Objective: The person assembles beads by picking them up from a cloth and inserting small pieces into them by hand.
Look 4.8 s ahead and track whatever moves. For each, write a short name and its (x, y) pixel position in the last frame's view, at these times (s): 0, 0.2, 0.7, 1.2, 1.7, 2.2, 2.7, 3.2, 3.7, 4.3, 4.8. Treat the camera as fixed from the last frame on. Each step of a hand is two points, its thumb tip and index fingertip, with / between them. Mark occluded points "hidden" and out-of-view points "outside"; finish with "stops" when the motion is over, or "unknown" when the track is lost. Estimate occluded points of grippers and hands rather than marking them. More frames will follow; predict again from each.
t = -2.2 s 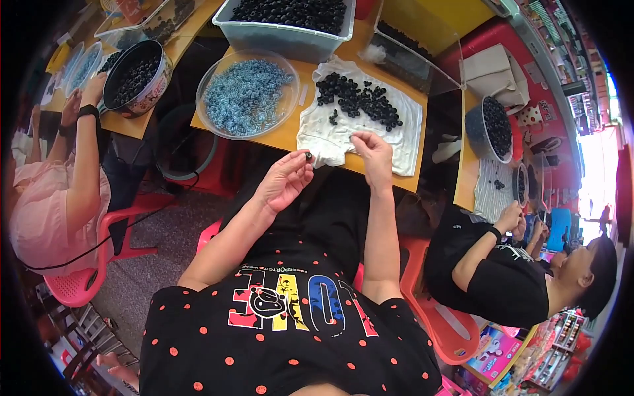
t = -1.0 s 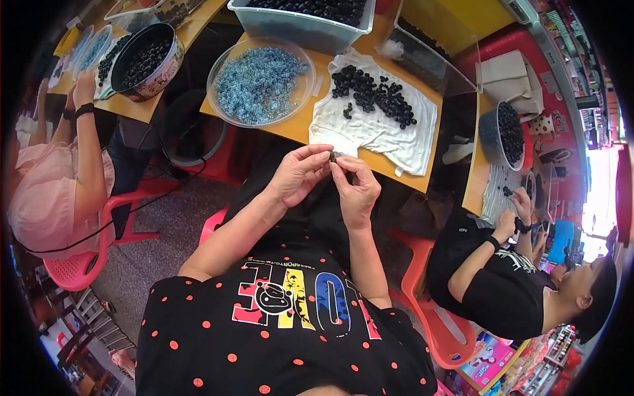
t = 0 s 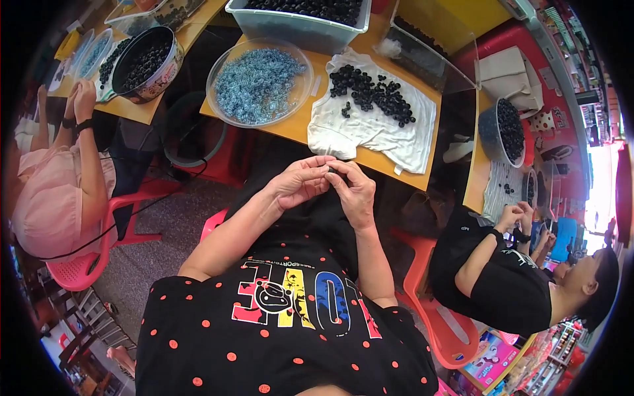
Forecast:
black bead: hidden hidden hidden hidden hidden hidden (356, 112) (316, 156) (303, 148) (318, 140) (321, 144)
left hand: (325, 168)/(333, 161) (327, 169)/(334, 164) (351, 6)/(346, 3) (334, 97)/(337, 97) (332, 77)/(337, 76) (350, 98)/(350, 90) (349, 109)/(356, 105) (309, 159)/(316, 150) (295, 148)/(302, 142) (311, 142)/(315, 134) (313, 146)/(316, 140)
right hand: (328, 176)/(331, 163) (330, 180)/(333, 162) (356, 175)/(355, 162) (362, 172)/(360, 164) (364, 172)/(363, 165) (366, 171)/(365, 164) (360, 171)/(358, 164) (349, 145)/(350, 140) (334, 116)/(331, 109) (327, 147)/(329, 139) (331, 151)/(333, 141)

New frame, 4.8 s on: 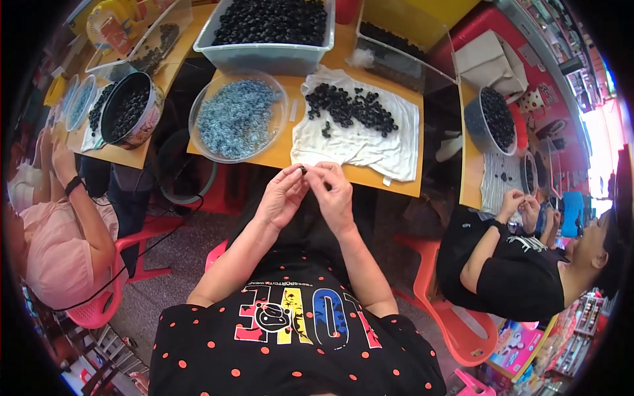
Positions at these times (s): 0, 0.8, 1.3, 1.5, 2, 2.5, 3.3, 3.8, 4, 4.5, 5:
black bead: (303, 170) (285, 178) (293, 169) (301, 162) (308, 166) (314, 186) hidden hidden hidden hidden hidden
small black insert piece: hidden hidden (327, 137) (327, 148) (311, 171) hidden hidden hidden hidden hidden hidden
left hand: (296, 172)/(298, 166) (276, 178)/(282, 173) (285, 170)/(290, 166) (292, 162)/(295, 157) (300, 166)/(304, 159) (306, 181)/(312, 167) (283, 21)/(274, 16) (312, 130)/(317, 114) (325, 136)/(335, 129) (309, 103)/(315, 98) (320, 136)/(316, 125)
right hand: (313, 176)/(313, 166) (323, 145)/(325, 140) (327, 142)/(331, 138) (327, 154)/(331, 147) (314, 176)/(318, 170) (310, 193)/(312, 177) (332, 196)/(332, 181) (343, 193)/(340, 184) (346, 191)/(343, 182) (351, 190)/(347, 181) (343, 181)/(343, 173)

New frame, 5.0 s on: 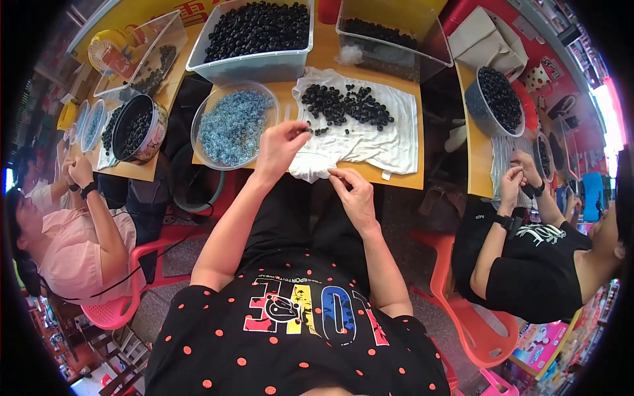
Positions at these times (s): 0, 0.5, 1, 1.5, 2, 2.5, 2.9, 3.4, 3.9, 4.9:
black bead: (307, 129) (279, 168) (291, 170) (292, 172) (295, 173) (296, 174) (297, 177) (297, 176) (293, 178) (295, 169)
small black insert piece: (347, 132) (347, 132) (347, 132) (347, 132) (347, 132) (347, 132) (347, 132) (347, 132) (346, 131) (303, 172)
left hand: (307, 136)/(304, 125) (277, 170)/(280, 159) (286, 175)/(290, 166) (288, 176)/(293, 165) (292, 178)/(292, 170) (293, 180)/(292, 171) (294, 183)/(294, 173) (291, 178)/(292, 172) (285, 179)/(288, 174) (287, 171)/(290, 163)
right hand: (334, 178)/(333, 170) (305, 150)/(308, 145) (302, 174)/(301, 167) (300, 177)/(299, 169) (301, 177)/(301, 169) (305, 178)/(305, 171) (304, 181)/(305, 175) (302, 182)/(302, 176) (345, 134)/(349, 128) (304, 176)/(302, 166)

